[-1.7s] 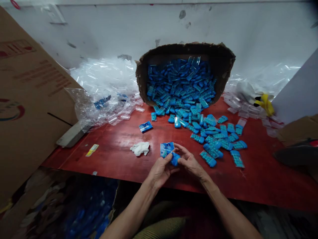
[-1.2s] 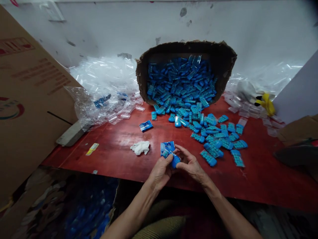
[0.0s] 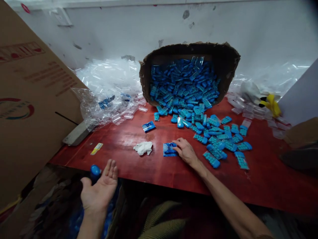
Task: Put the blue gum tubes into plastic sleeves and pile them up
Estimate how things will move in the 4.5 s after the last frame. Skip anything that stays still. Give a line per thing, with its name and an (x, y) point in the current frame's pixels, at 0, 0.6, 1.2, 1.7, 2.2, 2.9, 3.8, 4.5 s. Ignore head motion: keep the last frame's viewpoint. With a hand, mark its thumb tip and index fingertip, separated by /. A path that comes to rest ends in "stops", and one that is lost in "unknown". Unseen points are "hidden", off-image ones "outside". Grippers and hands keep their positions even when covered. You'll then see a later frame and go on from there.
blue gum tube: (212, 159) (212, 159) (212, 159) (212, 159) (212, 159) (211, 156) (189, 160) (190, 161)
blue printed plastic sleeve: (170, 149) (170, 149) (169, 150) (173, 152) (178, 150) (178, 155) (176, 158) (176, 157)
left hand: (87, 176)/(110, 162) (165, 155)/(165, 154) (171, 151)/(170, 152) (175, 150)/(173, 156) (182, 149)/(180, 152) (176, 152)/(175, 161) (173, 153)/(173, 165) (171, 153)/(171, 162)
right hand: (174, 148)/(172, 144) (173, 147)/(173, 146) (174, 150)/(172, 147) (175, 149)/(176, 153) (182, 148)/(184, 155) (206, 158)/(207, 154) (190, 165)/(186, 156) (190, 166)/(186, 157)

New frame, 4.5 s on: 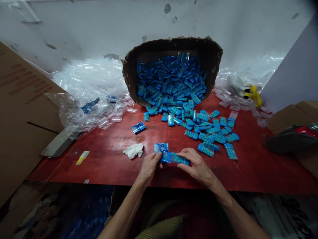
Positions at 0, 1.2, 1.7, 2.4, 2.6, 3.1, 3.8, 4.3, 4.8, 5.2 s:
blue gum tube: (180, 159) (181, 159) (179, 164) (167, 164) (168, 161) (169, 161) (169, 163) (168, 166) (95, 187) hidden
blue printed plastic sleeve: (166, 157) (164, 157) (165, 160) (160, 158) (163, 157) (166, 159) (166, 160) (166, 165) (94, 189) hidden
left hand: (161, 153)/(162, 163) (161, 154)/(161, 168) (161, 155)/(164, 163) (165, 154)/(167, 156) (166, 156)/(169, 155) (170, 161)/(175, 159) (171, 163)/(179, 165) (172, 171)/(178, 168) (95, 191)/(109, 181) (152, 168)/(154, 166)
right hand: (180, 165)/(176, 156) (181, 165)/(178, 156) (180, 170)/(176, 160) (172, 170)/(167, 160) (174, 168)/(170, 154) (174, 171)/(169, 153) (175, 171)/(172, 153) (175, 178)/(170, 158) (163, 155)/(161, 150) (164, 148)/(164, 148)

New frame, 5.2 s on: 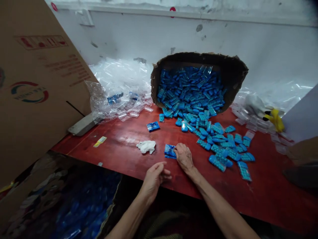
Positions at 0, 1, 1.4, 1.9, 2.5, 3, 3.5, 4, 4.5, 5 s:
blue gum tube: (217, 163) (217, 163) (217, 163) (217, 163) (217, 163) (217, 161) (201, 159) (196, 160) (190, 164) (189, 156)
blue printed plastic sleeve: (170, 151) (176, 154) (178, 154) (183, 158) (187, 162) (182, 161) (182, 162) (181, 162) (180, 159) (181, 149)
left hand: (164, 165)/(166, 164) (179, 158)/(179, 159) (180, 156)/(179, 155) (186, 157)/(182, 160) (187, 159)/(186, 163) (178, 158)/(176, 165) (176, 160)/(177, 168) (176, 159)/(178, 167) (176, 155)/(176, 159) (179, 150)/(177, 149)
right hand: (175, 150)/(175, 151) (181, 156)/(181, 159) (181, 155)/(180, 160) (185, 157)/(185, 164) (192, 158)/(192, 166) (210, 163)/(212, 158) (206, 157)/(204, 151) (201, 164)/(204, 157) (191, 168)/(198, 165) (189, 163)/(193, 158)

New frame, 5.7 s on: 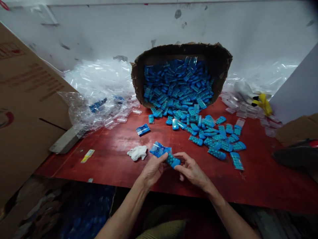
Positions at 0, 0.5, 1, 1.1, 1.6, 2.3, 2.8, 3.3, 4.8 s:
blue gum tube: (170, 159) (170, 158) (172, 165) (173, 165) (171, 162) (140, 155) (91, 151) stops
blue printed plastic sleeve: (160, 151) (165, 154) (171, 164) (172, 164) (170, 161) (138, 154) (89, 152) stops
blue printed plastic sleeve: hidden hidden hidden hidden hidden (163, 153) (163, 153) (162, 153) (170, 150)
left hand: (169, 154)/(169, 153) (170, 157)/(172, 158) (172, 166)/(175, 165) (173, 169)/(177, 166) (176, 167)/(180, 166) (140, 157)/(146, 157) (145, 159)/(148, 158) (163, 157)/(161, 157) (175, 153)/(172, 156)
right hand: (176, 167)/(174, 156) (173, 166)/(175, 160) (174, 181)/(169, 154) (174, 183)/(169, 155) (172, 177)/(170, 157) (168, 167)/(164, 158) (167, 151)/(167, 153) (168, 151)/(168, 153) (174, 151)/(174, 155)

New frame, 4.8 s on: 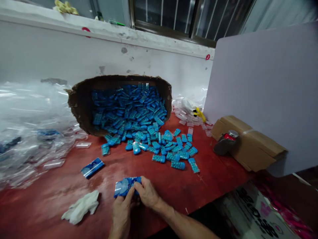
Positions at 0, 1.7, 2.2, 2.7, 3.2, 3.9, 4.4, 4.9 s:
blue gum tube: hidden (156, 185) (156, 185) (149, 182) (147, 178) (149, 179) (142, 203) (141, 205)
blue printed plastic sleeve: (131, 185) (128, 196) (129, 197) (126, 203) (126, 200) (127, 210) (123, 209) (124, 212)
bunch of loose blue gum tubes: (179, 147) (168, 148) (168, 154) stops
left hand: (137, 187)/(135, 191) (131, 193)/(130, 202) (129, 195)/(128, 203) (126, 199)/(126, 207) (128, 200)/(130, 208) (119, 211)/(122, 219) (117, 210)/(121, 218) (117, 213)/(122, 219)
right hand: (137, 183)/(137, 189) (174, 132)/(175, 129) (164, 177)/(160, 171) (151, 187)/(144, 182) (130, 200)/(131, 187) (150, 184)/(147, 175) (145, 210)/(140, 200) (144, 213)/(137, 202)

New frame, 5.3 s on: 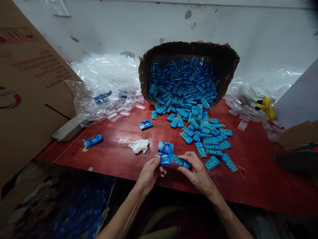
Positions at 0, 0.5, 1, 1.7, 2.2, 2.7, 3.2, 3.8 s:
blue gum tube: (180, 161) (181, 162) (180, 164) (176, 159) (175, 159) (173, 160) (158, 157) (96, 146)
blue printed plastic sleeve: (165, 159) (165, 159) (166, 160) (169, 154) (173, 155) (171, 157) (156, 156) (95, 146)
left hand: (160, 157)/(162, 163) (161, 157)/(162, 163) (161, 157)/(162, 163) (169, 156)/(168, 155) (173, 159)/(174, 156) (172, 159)/(176, 158) (157, 156)/(159, 155) (130, 153)/(133, 151)
right hand: (181, 168)/(178, 158) (182, 168)/(178, 158) (180, 170)/(178, 161) (177, 169)/(174, 158) (177, 167)/(176, 150) (176, 168)/(177, 146) (174, 161)/(171, 153) (168, 144)/(168, 146)

